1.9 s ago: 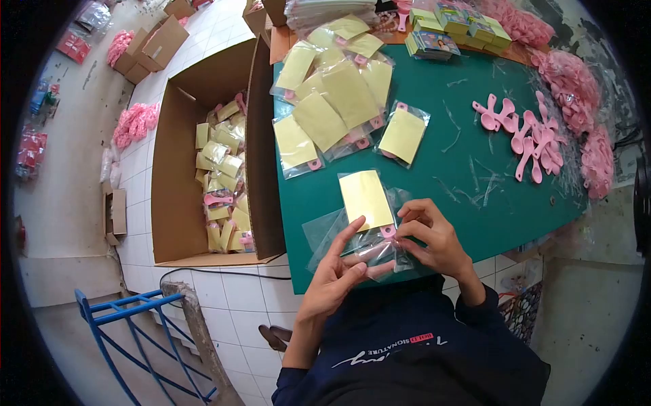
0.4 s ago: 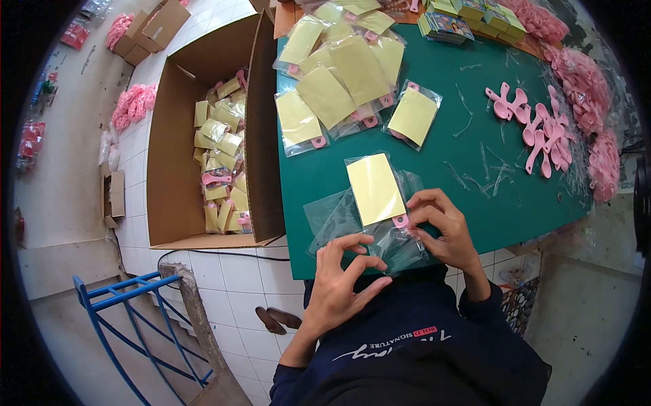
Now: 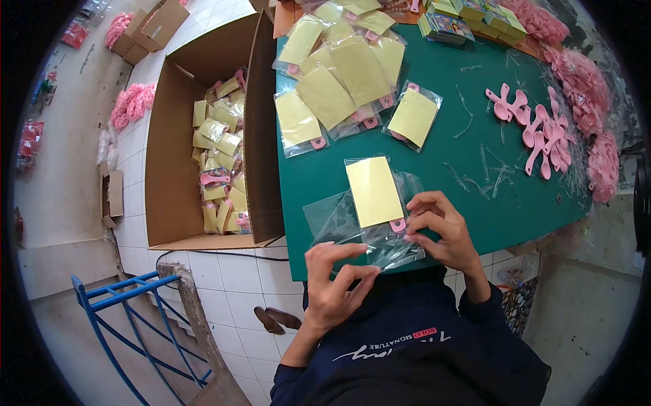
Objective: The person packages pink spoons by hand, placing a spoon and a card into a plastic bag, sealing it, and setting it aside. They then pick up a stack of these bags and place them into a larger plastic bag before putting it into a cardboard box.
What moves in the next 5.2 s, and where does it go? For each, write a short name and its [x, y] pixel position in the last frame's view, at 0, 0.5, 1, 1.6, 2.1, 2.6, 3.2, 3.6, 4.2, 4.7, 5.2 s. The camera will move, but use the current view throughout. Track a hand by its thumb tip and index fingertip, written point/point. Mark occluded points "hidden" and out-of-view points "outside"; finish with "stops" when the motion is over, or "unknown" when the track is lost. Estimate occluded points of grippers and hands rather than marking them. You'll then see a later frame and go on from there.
clear packet with yellow card and pink spoon: [377, 200] [380, 202] [372, 187] [370, 184] [371, 187] [376, 182] [374, 184] [372, 186] [370, 189] stops
left hand: [374, 271]/[368, 268] [376, 247]/[366, 230] [371, 227]/[365, 225] [367, 224]/[361, 211] [360, 211]/[350, 189] [374, 206]/[364, 187] [370, 212]/[349, 165] [363, 207]/[335, 164] [370, 222]/[346, 173] [371, 221]/[351, 180] [368, 223]/[346, 181]
right hand: [409, 239]/[412, 231] [414, 237]/[415, 229] [404, 209]/[407, 206] [401, 209]/[395, 184] [406, 211]/[397, 183] [410, 209]/[402, 182] [408, 210]/[402, 184] [404, 211]/[401, 184] [403, 214]/[397, 192] [401, 219]/[396, 192] [404, 216]/[395, 198]

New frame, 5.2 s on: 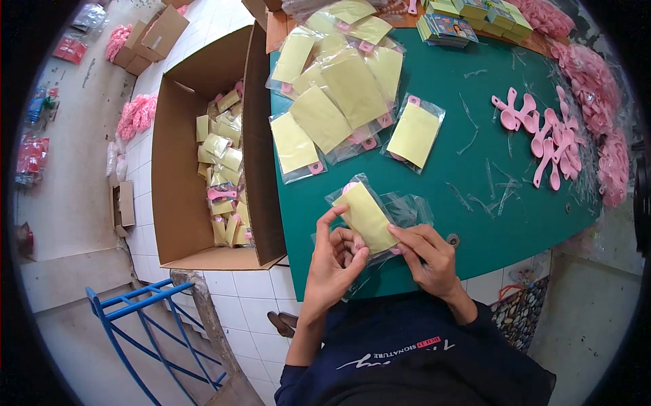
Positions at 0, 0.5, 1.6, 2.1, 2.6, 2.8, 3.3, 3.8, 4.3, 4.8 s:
clear packet with yellow card and pink spoon: [366, 219] [366, 221] [364, 224] [368, 223] [368, 227] [374, 233] hidden hidden hidden hidden
clear plastic bag: hidden hidden hidden hidden hidden hidden [382, 229] [375, 234] [368, 248] [370, 241]
pink plastic spoon: hidden hidden hidden hidden hidden [516, 115] [518, 111] [517, 100] [430, 211] [418, 219]
left hand: [366, 251]/[344, 209] [354, 243]/[338, 209] [352, 248]/[332, 211] [347, 242]/[318, 208] [360, 250]/[355, 226] [359, 254]/[359, 231] [374, 226]/[376, 192] [375, 224]/[367, 217] [380, 235]/[375, 220] [390, 223]/[408, 213]
right hand: [402, 243]/[393, 228] [400, 246]/[393, 228] [398, 252]/[392, 232] [409, 243]/[401, 226] [408, 247]/[405, 224] [406, 248]/[397, 238] [518, 109]/[511, 94] [531, 104]/[523, 94] [460, 196]/[462, 184] [441, 206]/[463, 170]

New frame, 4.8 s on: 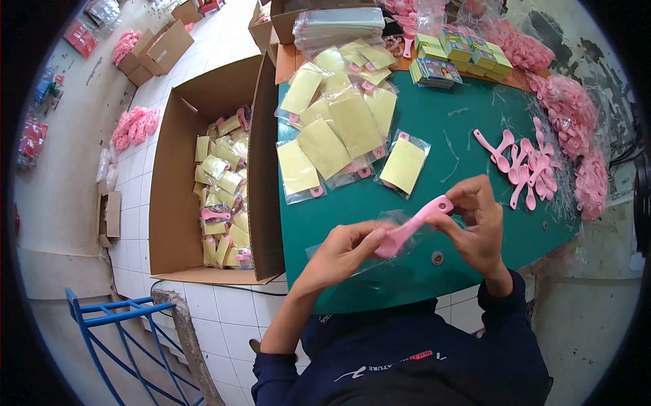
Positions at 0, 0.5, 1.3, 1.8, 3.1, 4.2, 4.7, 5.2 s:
clear plastic bag: [368, 251] [351, 263] [353, 253] [365, 248] [394, 250] [370, 225] stops
pink plastic spoon: [411, 226] [353, 275] [354, 265] [368, 255] [391, 254] [383, 238] stops
printed card with yellow back: [437, 69] [435, 69] [488, 75] [449, 203] [385, 244] [365, 214] stops
left hand: [386, 233]/[400, 228] [339, 251]/[365, 249] [349, 233]/[372, 227] [385, 211]/[400, 217] [353, 249]/[315, 203] [355, 275]/[338, 241] [361, 271]/[337, 235] [363, 269]/[337, 233]
right hand: [428, 216]/[445, 187] [443, 62]/[449, 66] [501, 75]/[500, 80] [469, 207]/[471, 181] [415, 246]/[415, 233] [374, 291]/[372, 278] [372, 292]/[374, 282] [403, 284]/[404, 270]

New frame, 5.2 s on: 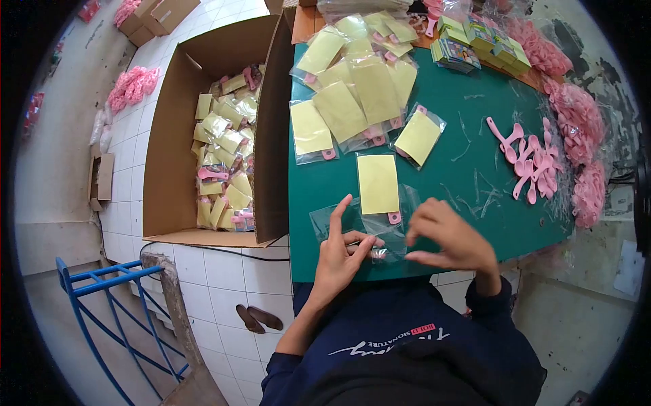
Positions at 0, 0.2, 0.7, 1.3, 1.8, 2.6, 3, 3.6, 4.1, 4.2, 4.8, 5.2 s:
clear plastic bag: [379, 197] [379, 195] [382, 202] [380, 210] [381, 212] [370, 208] [376, 159] [336, 150] stops
pink plastic spoon: [393, 210] [392, 209] [394, 215] [393, 226] [397, 227] [389, 229] [403, 187] [362, 159] stops
printed card with yellow back: [378, 184] [379, 183] [380, 188] [378, 199] [378, 204] [369, 204] [374, 155] [333, 148] stops
clear plastic bag: [357, 214] [357, 214] [357, 214] [357, 214] [357, 214] [357, 214] [357, 214] [380, 222] [381, 223] [378, 224] [393, 219] [370, 244]
pink plastic spoon: [499, 137] [499, 137] [499, 137] [499, 137] [499, 137] [499, 137] [499, 137] [514, 119] [449, 183] [443, 186] [410, 210] [373, 243]
left hand: [371, 237]/[347, 198] [370, 241]/[345, 201] [368, 241]/[341, 202] [367, 256]/[362, 220] [369, 250]/[372, 243] [365, 240]/[358, 230] [380, 201]/[371, 168] [387, 205]/[388, 190] [394, 197]/[386, 184] [395, 194]/[388, 179] [401, 193]/[412, 195] [363, 237]/[379, 226]
right hand: [413, 256]/[416, 241] [380, 262]/[381, 248] [464, 247]/[465, 234] [404, 246]/[405, 233] [412, 244]/[413, 238] [400, 226]/[399, 217] [433, 192]/[433, 170] [513, 123]/[514, 108] [472, 178]/[477, 161] [467, 180]/[471, 163] [444, 201]/[445, 185] [472, 58]/[478, 63]

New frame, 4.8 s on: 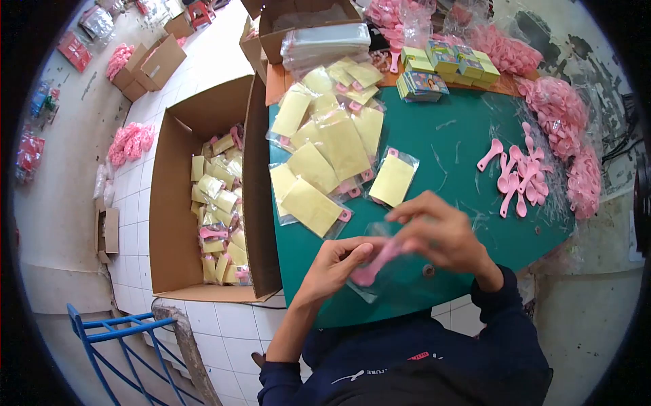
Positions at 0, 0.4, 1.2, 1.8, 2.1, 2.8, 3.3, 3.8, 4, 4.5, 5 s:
clear plastic bag: [371, 267] [347, 294] [356, 250] [374, 253] [385, 267] [372, 251] [373, 250] [372, 251] [372, 252] [373, 255] [371, 263]
pink plastic spoon: [378, 261] [346, 296] [354, 256] [371, 268] [379, 283] [381, 270] [385, 266] [385, 267] [385, 268] [383, 269] [382, 278]
printed card with yellow back: [425, 83] [425, 84] [382, 222] [372, 250] [379, 264] [368, 243] [369, 241] [369, 243] [369, 245] [370, 244] [368, 253]
left hand: [371, 245]/[385, 243] [332, 292]/[347, 280] [348, 234]/[359, 228] [353, 272]/[336, 216] [357, 280]/[331, 222] [365, 286]/[338, 249] [369, 301]/[345, 263] [363, 299]/[340, 267] [364, 300]/[340, 264] [366, 297]/[342, 263] [359, 311]/[360, 285]
right hand: [406, 249]/[407, 233] [440, 83]/[447, 86] [409, 211]/[400, 198] [402, 248]/[416, 241] [403, 256]/[401, 249] [379, 285]/[372, 263] [391, 303]/[390, 296] [380, 311]/[377, 301] [377, 313]/[375, 304] [511, 137]/[506, 132] [392, 294]/[389, 288]

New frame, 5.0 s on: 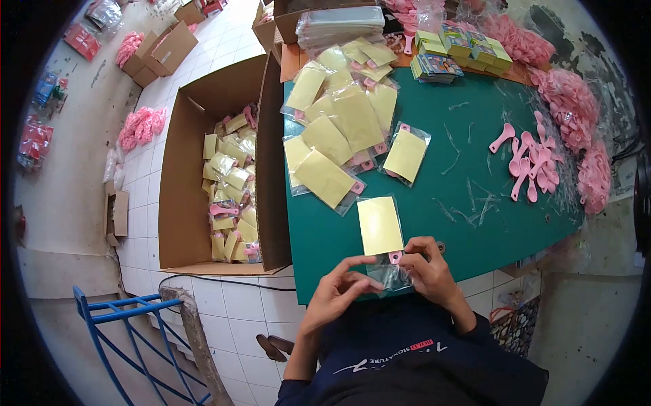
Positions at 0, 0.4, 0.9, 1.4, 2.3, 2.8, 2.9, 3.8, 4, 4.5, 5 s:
clear plastic bag: [382, 236] [381, 234] [379, 231] [381, 227] [379, 229] [371, 159] [370, 161] [392, 163] [406, 173] [210, 161] hidden
pink plastic spoon: [394, 252] [395, 254] [395, 252] [395, 250] [396, 250] [361, 185] [359, 185] hidden hidden hidden hidden
printed card with yellow back: [380, 225] [380, 228] [378, 227] [380, 223] [378, 223] [370, 156] [372, 157] [393, 159] [407, 170] [210, 158] hidden
stack of yellow spoon packets: [343, 130] [343, 130] [343, 130] [343, 130] [343, 130] [343, 130] [343, 132] [387, 116] [403, 114] [198, 120] [223, 123]
left hand: [369, 285]/[371, 257] [374, 273]/[369, 266] [376, 259]/[370, 259] [379, 249]/[375, 241] [370, 241]/[368, 225] [332, 173]/[289, 142] [343, 179]/[292, 149] [389, 111]/[357, 80] [406, 115]/[372, 75] [167, 117]/[162, 104] [264, 98]/[257, 88]
right hand: [403, 269]/[401, 262] [404, 264]/[404, 259] [404, 247]/[410, 246] [403, 248]/[401, 233] [407, 245]/[403, 227] [407, 169]/[427, 149] [392, 161]/[421, 135] [395, 125]/[404, 103] [412, 131]/[424, 105] [180, 128]/[202, 98] [381, 39]/[407, 38]

